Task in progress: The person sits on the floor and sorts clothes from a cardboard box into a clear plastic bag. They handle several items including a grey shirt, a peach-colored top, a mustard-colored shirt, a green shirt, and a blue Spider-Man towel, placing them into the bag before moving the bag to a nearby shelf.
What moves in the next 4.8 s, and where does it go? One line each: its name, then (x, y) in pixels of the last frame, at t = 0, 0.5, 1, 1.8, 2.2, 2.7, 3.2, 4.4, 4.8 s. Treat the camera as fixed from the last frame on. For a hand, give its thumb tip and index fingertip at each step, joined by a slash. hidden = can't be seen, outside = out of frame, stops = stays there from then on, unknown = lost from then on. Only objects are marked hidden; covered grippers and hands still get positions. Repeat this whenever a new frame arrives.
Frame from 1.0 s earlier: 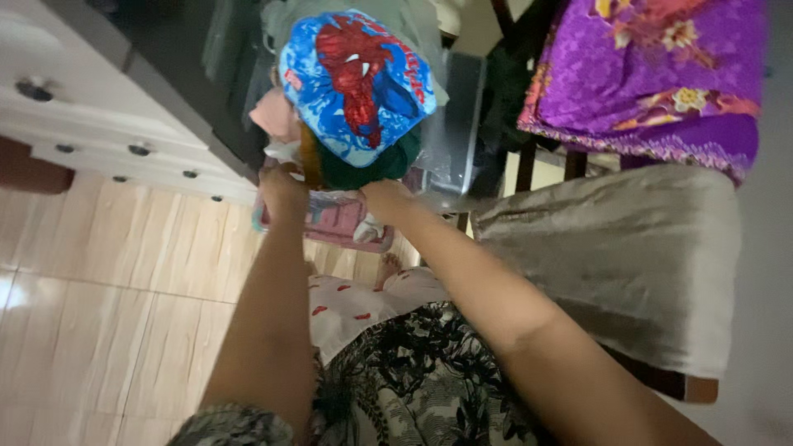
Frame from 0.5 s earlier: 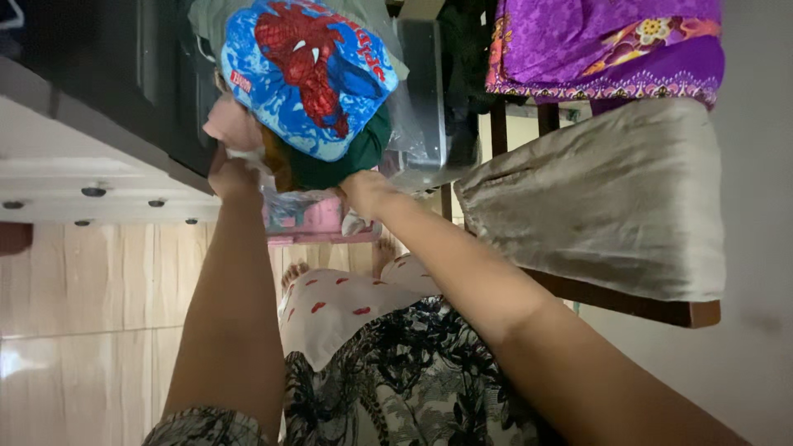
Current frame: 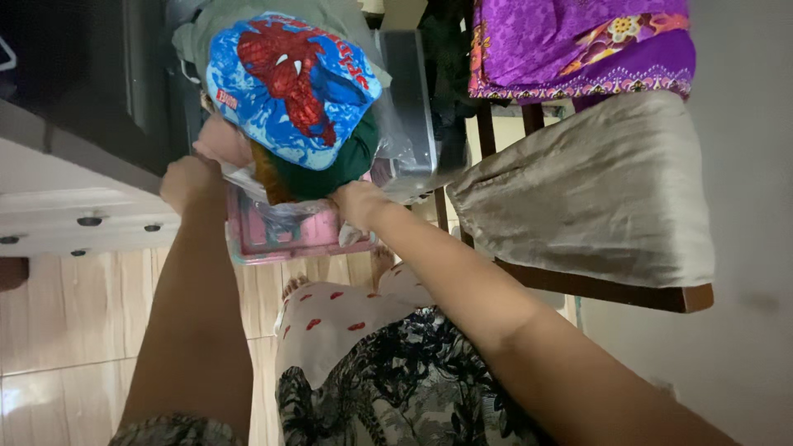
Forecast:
clear plastic bag of clothes: (291, 124) (293, 124) (295, 113) (304, 117) (310, 115) (332, 121) (318, 86) stops
purple floral cloth: (582, 47) (582, 47) (582, 47) (582, 47) (582, 47) (582, 47) (582, 47) outside (745, 9)
left hand: (203, 163)/(201, 176) (209, 162)/(209, 165) (336, 203)/(338, 201) (350, 205)/(350, 202) (365, 213)/(368, 206) (456, 192)/(462, 182) (551, 82)/(561, 73) outside outside
right hand: (335, 210)/(334, 208) (336, 201)/(345, 205) (331, 199)/(337, 202) (421, 204)/(416, 197) (451, 227)/(442, 219) (492, 209)/(481, 203) (620, 93)/(606, 78) (602, 9)/outside (597, 47)/outside

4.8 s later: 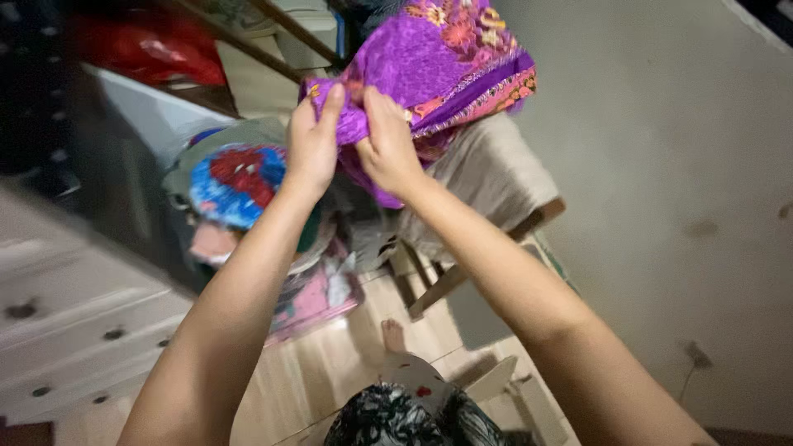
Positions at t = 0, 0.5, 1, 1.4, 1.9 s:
purple floral cloth: (421, 84) (293, 341) outside (329, 424) (335, 372)
left hand: (335, 92)/(349, 99) (300, 259)/(316, 244) (356, 292)/(362, 296) (376, 331)/(367, 322) (315, 288)/(304, 263)
right hand: (358, 131)/(358, 96) (310, 279)/(315, 263) (336, 348)/(344, 327) (362, 339)/(357, 294) (444, 292)/(441, 280)

